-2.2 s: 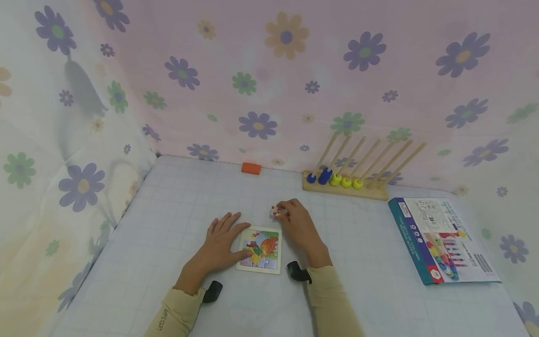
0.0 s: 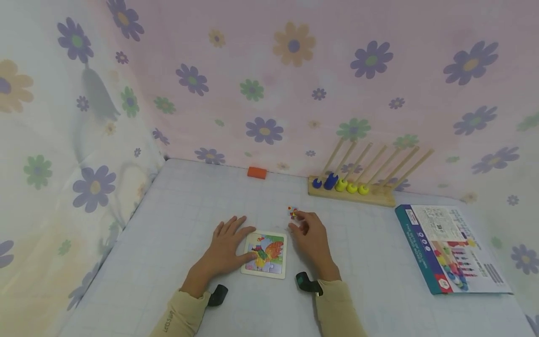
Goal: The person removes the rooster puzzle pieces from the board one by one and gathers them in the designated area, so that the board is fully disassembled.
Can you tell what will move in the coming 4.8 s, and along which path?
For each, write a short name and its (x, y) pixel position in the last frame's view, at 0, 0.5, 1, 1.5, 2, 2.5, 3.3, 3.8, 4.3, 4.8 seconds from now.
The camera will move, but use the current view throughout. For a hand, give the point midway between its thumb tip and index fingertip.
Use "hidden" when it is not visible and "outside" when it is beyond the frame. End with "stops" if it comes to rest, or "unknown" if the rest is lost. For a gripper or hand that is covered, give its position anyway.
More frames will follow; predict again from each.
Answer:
blue sky puzzle piece: (268, 240) (266, 240) (266, 240) (267, 240) (267, 241) (267, 240) (266, 240) (271, 235) (291, 226) (303, 220)
right hand: (295, 220) (274, 244) (272, 245) (272, 244) (270, 243) (270, 243) (271, 241) (277, 237) (297, 227) (309, 221)

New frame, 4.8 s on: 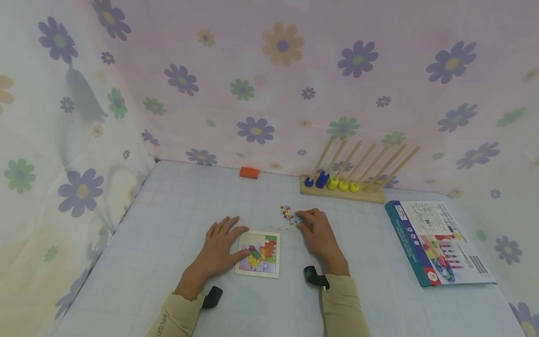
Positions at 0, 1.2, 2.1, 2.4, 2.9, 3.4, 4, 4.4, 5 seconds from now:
right hand: (302, 219) (307, 212) (308, 211) (309, 210) (280, 242) (276, 245) stops

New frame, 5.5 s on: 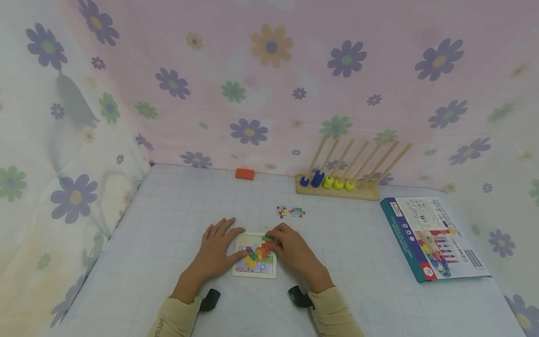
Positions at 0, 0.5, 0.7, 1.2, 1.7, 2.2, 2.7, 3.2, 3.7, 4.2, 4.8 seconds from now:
green and orange puzzle piece: (268, 242) (270, 242) (276, 240) (306, 230) (313, 218) (311, 213) stops
right hand: (273, 243) (275, 242) (281, 242) (310, 230) (319, 216) (318, 213) (318, 212) (318, 212) (321, 209) (321, 211) (253, 247)

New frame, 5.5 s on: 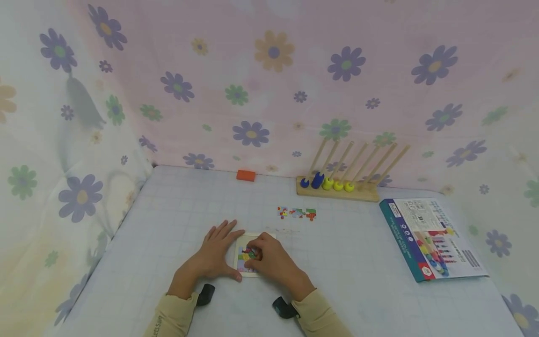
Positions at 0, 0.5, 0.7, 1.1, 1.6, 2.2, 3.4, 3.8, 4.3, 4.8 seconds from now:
rooster chest puzzle piece: (248, 253) (247, 253) (247, 252) (248, 252) (248, 251) (254, 245) (285, 226) stops
right hand: (250, 257) (250, 257) (249, 257) (249, 256) (249, 254) (257, 243) (289, 228) (289, 228) (278, 234) (258, 255)

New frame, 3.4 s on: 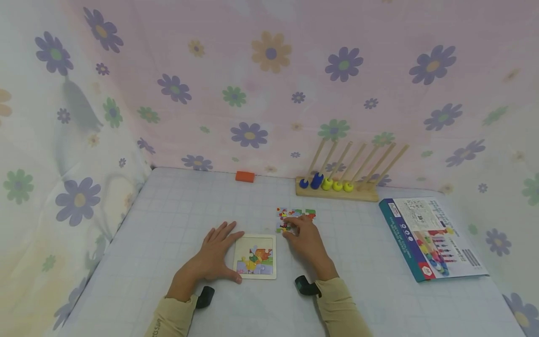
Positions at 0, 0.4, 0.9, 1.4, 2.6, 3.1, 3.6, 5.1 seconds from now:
rooster body puzzle piece: (256, 256) (256, 256) (256, 256) (256, 255) (256, 254) (259, 249) (297, 231) (298, 229)
right hand: (288, 229) (289, 229) (277, 235) (258, 257) (260, 254) (265, 246) (301, 229) (304, 228)

